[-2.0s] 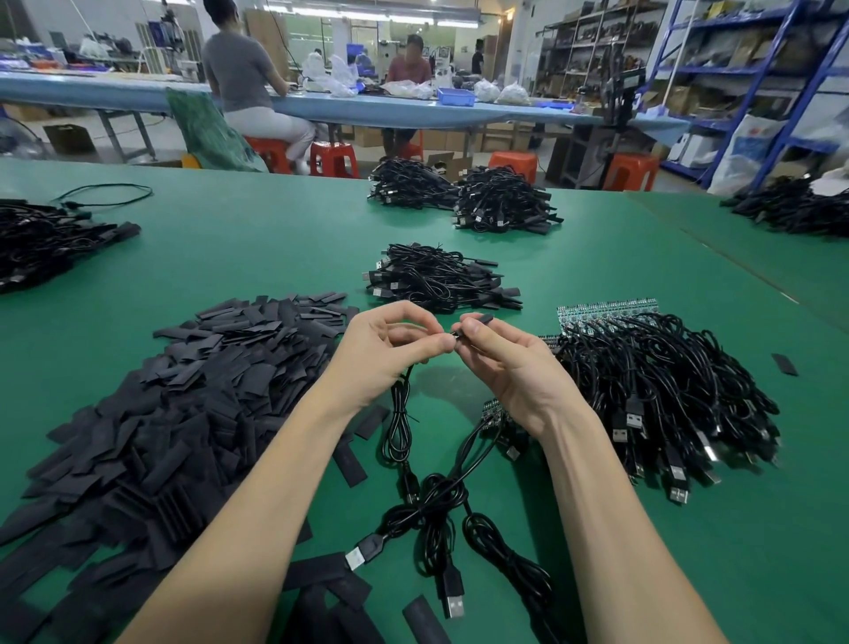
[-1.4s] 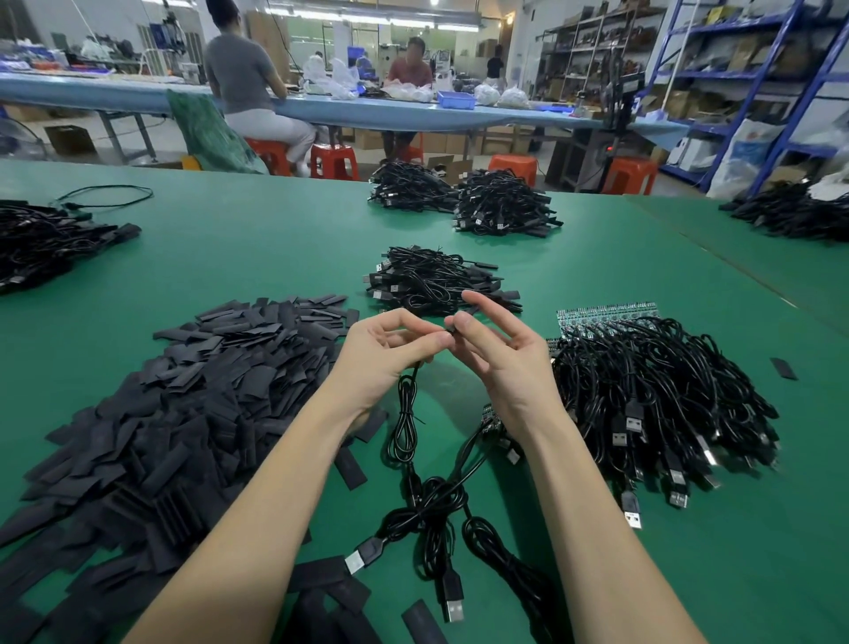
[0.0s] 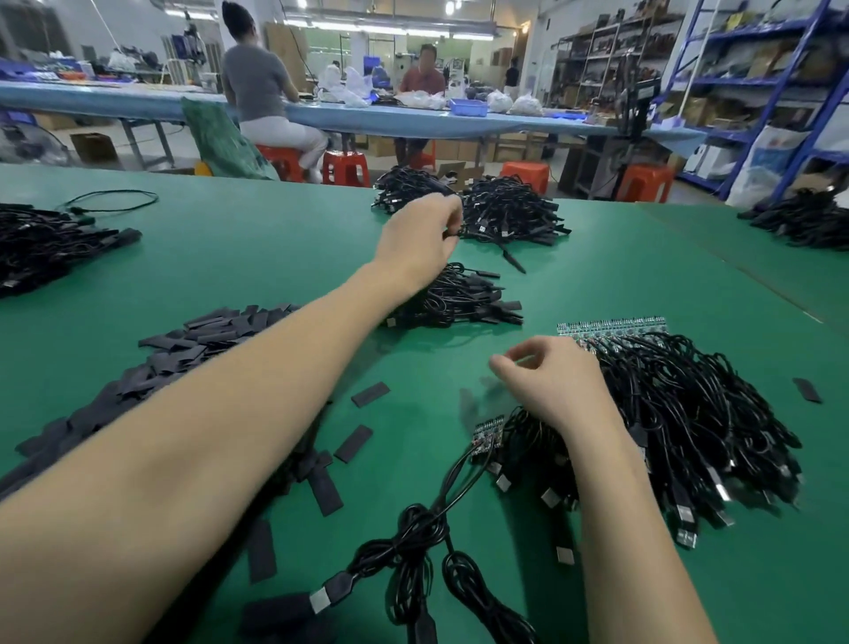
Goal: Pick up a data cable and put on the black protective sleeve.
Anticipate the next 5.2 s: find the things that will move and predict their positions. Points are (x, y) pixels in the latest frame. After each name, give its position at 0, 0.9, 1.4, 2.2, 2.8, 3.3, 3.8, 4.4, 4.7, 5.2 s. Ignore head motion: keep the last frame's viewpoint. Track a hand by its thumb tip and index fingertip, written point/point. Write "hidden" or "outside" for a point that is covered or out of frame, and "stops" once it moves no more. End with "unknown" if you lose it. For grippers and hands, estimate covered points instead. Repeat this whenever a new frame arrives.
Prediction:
black coiled USB cable: (387, 546) (383, 528) (373, 524) (399, 495) (400, 493) (400, 492) (391, 499) (389, 502) stops
black coiled USB cable: (411, 574) (415, 541) (407, 529) (414, 531) stops
black coiled USB cable: (480, 595) (471, 569) (464, 554) stops
flat black protective sleeve: hidden hidden hidden hidden (362, 397) (419, 368) (488, 333) (479, 335) (474, 338) (455, 362)
left hand: (452, 233)/(453, 229) (458, 354)/(450, 355) (450, 365)/(449, 354) (447, 345)/(453, 346) unknown
right hand: (493, 352)/(501, 356) (463, 365)/(462, 344) (447, 360)/(448, 358) (449, 337)/(457, 342) (371, 379)/(350, 371) (398, 304)/(404, 305) (462, 342)/(462, 323) (462, 343)/(463, 323) (457, 339)/(457, 324) (440, 370)/(434, 354)

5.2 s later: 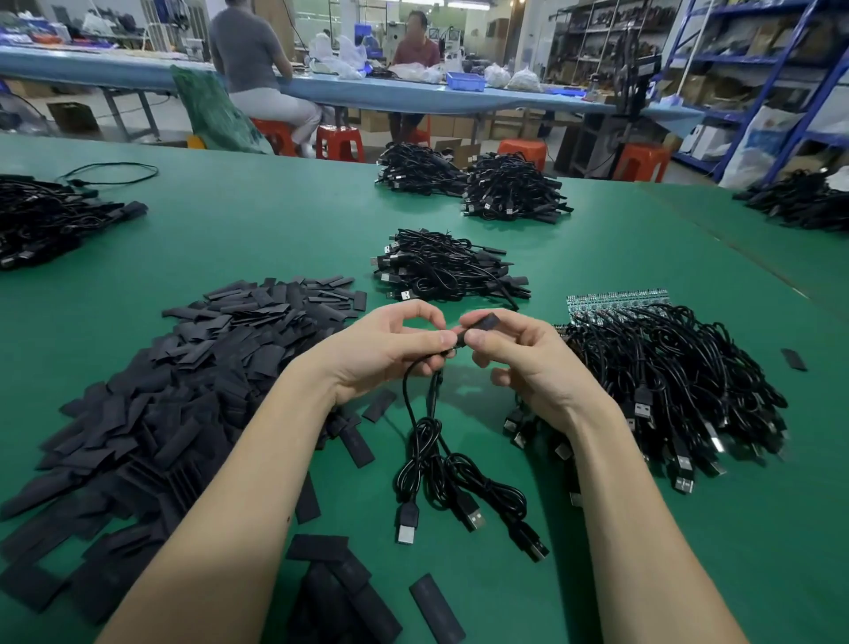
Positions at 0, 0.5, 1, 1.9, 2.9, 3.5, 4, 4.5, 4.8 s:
black coiled USB cable: (418, 455) (420, 450) (420, 451) (423, 444) (422, 379) (479, 223) hidden hidden hidden
black coiled USB cable: (442, 482) (442, 482) (442, 482) (442, 482) (442, 482) (456, 430) (454, 430) (430, 446) (421, 453)
black coiled USB cable: (499, 497) (499, 497) (499, 497) (499, 497) (499, 497) (500, 466) (499, 471) (482, 476) (479, 479)
flat black protective sleeve: (480, 327) (486, 324) (483, 326) (471, 320) (516, 296) (513, 230) hidden hidden hidden
left hand: (455, 340)/(448, 331) (469, 345)/(471, 329) (468, 345)/(457, 330) (465, 340)/(454, 329) (452, 342)/(452, 342) (470, 219)/(475, 222) (441, 246)/(436, 239) (440, 321)/(439, 317) (446, 328)/(446, 322)
right hand: (467, 334)/(459, 320) (488, 314)/(482, 317) (486, 320)/(471, 325) (472, 307)/(477, 292) (523, 279)/(525, 280) (482, 336)/(482, 339) (460, 350)/(468, 333) (453, 315)/(452, 315) (446, 325)/(449, 326)

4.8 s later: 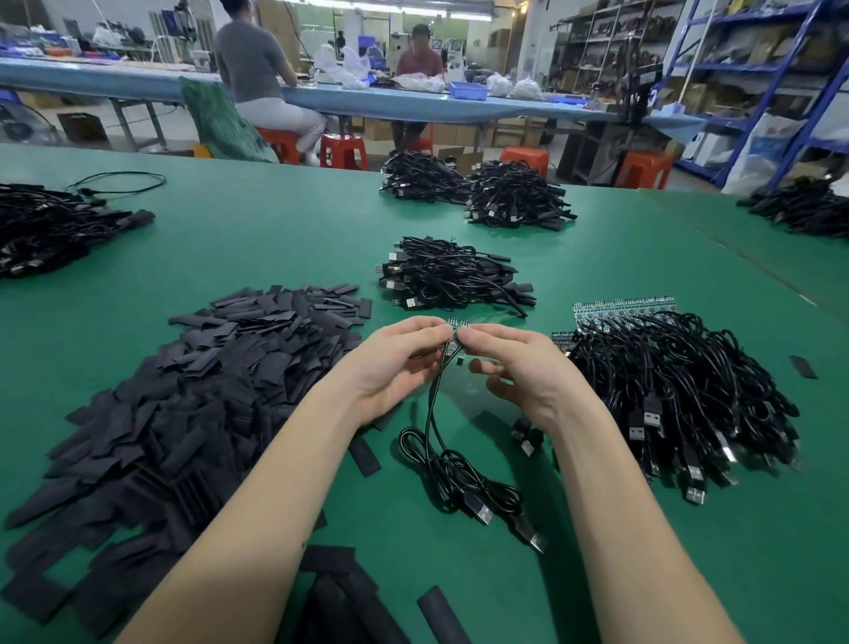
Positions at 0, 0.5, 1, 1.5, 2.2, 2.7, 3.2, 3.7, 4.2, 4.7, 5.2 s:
black coiled USB cable: (430, 462) (434, 470) (445, 485) (443, 467) (426, 441) stops
black coiled USB cable: (488, 489) (495, 499) (504, 497) (499, 472) stops
flat black protective sleeve: hidden hidden hidden hidden hidden hidden (373, 302) (489, 318) (494, 312) (494, 311) (504, 307)
left hand: (452, 336)/(453, 329) (460, 337)/(474, 333) (470, 350)/(466, 346) (451, 337)/(450, 329) (445, 332)/(454, 334) unknown
right hand: (453, 332)/(456, 333) (468, 337)/(474, 343) (461, 319)/(468, 319) (468, 360)/(452, 379) (470, 333)/(477, 346) (334, 344)/(344, 336) (359, 286)/(368, 294) (496, 302)/(495, 296) (500, 303)/(501, 291) stops

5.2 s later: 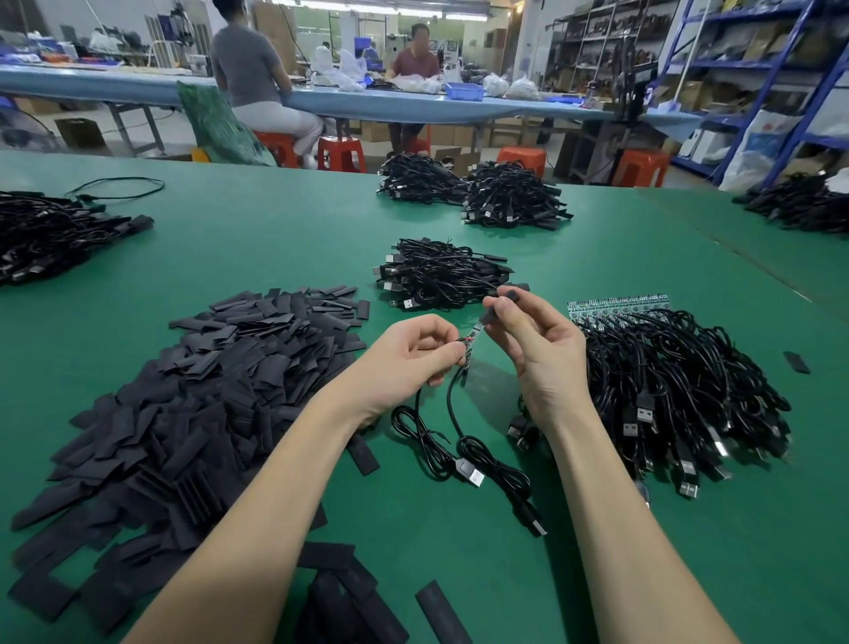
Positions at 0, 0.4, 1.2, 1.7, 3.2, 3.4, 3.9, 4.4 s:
flat black protective sleeve: (499, 307) (496, 324) (493, 335) (500, 324) stops
left hand: (461, 349)/(456, 352) (461, 355)/(455, 355) (455, 357)/(448, 360) (459, 350)/(455, 335) (464, 352)/(461, 339) (467, 354)/(464, 341) (464, 345)/(464, 328) (466, 348)/(472, 331)
right hand: (496, 304)/(498, 294) (499, 316)/(489, 303) (491, 339)/(485, 323) (495, 326)/(489, 319) (491, 331)/(484, 316) (491, 330)/(484, 314) (487, 330)/(482, 320) (487, 330)/(479, 320)

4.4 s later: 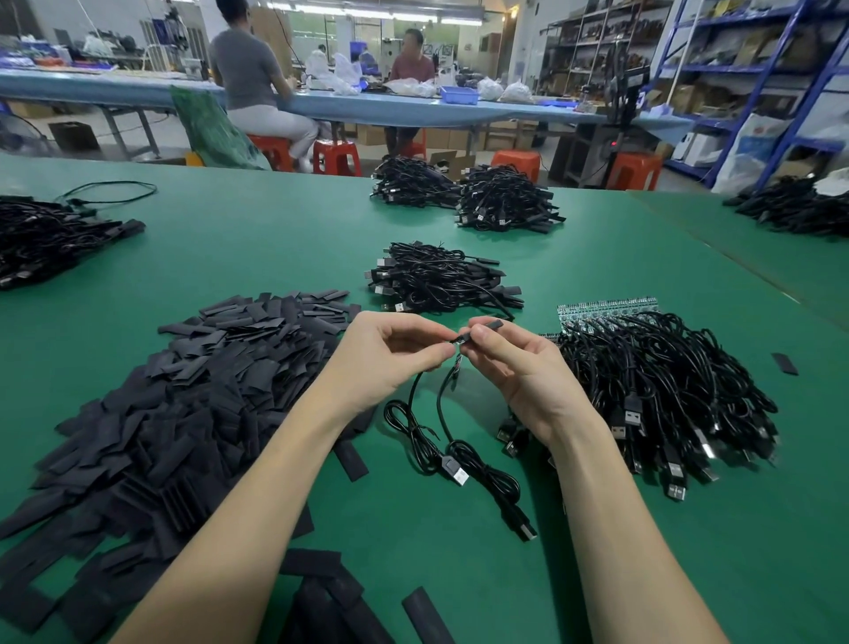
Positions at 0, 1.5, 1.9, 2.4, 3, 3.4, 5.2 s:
black coiled USB cable: (413, 436) (423, 430) (421, 430) (424, 312) (463, 288) hidden hidden
left hand: (453, 351)/(459, 335) (459, 345)/(452, 334) (457, 349)/(450, 336) (444, 278)/(447, 285) (454, 255)/(452, 248) (425, 336)/(422, 334) unknown
right hand: (474, 333)/(467, 323) (463, 320)/(474, 295) (464, 322)/(475, 299) (488, 322)/(503, 313) (468, 349)/(465, 349) (439, 357)/(432, 354) (335, 353)/(309, 358)

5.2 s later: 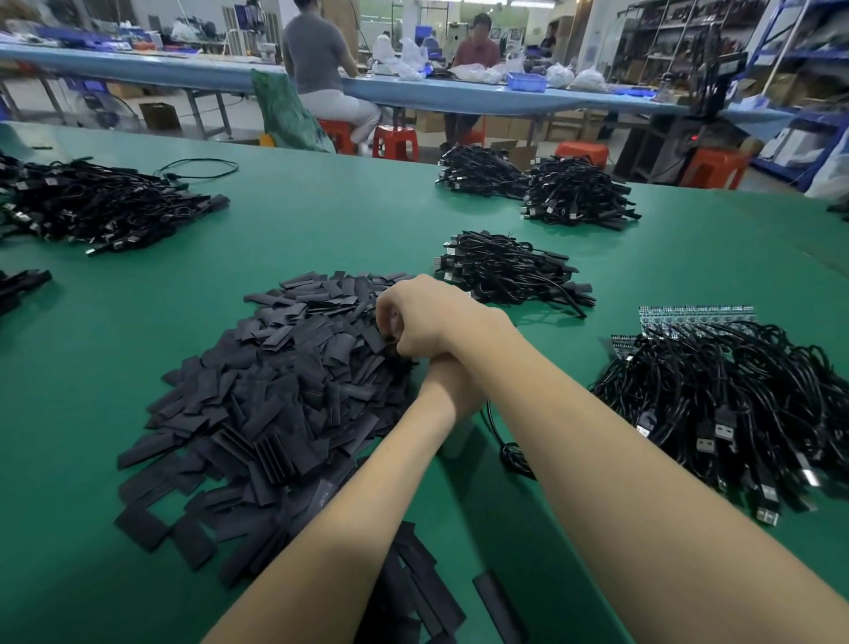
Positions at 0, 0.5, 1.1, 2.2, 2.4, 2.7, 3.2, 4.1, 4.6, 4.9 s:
black coiled USB cable: hidden hidden (541, 471) (532, 471) (532, 471) (530, 473) (526, 473) (527, 453) stops
flat black protective sleeve: hidden hidden hidden (560, 334) (554, 337) (548, 357) (546, 350) (562, 335) stops
right hand: (410, 336)/(385, 338) (389, 360)/(391, 353) (478, 298)/(479, 288) (538, 352)/(542, 333) (537, 354)/(537, 335) (537, 380)/(534, 359) (533, 375)/(532, 350) (552, 336)/(544, 329) (552, 334)/(541, 335) (543, 334)/(534, 335)

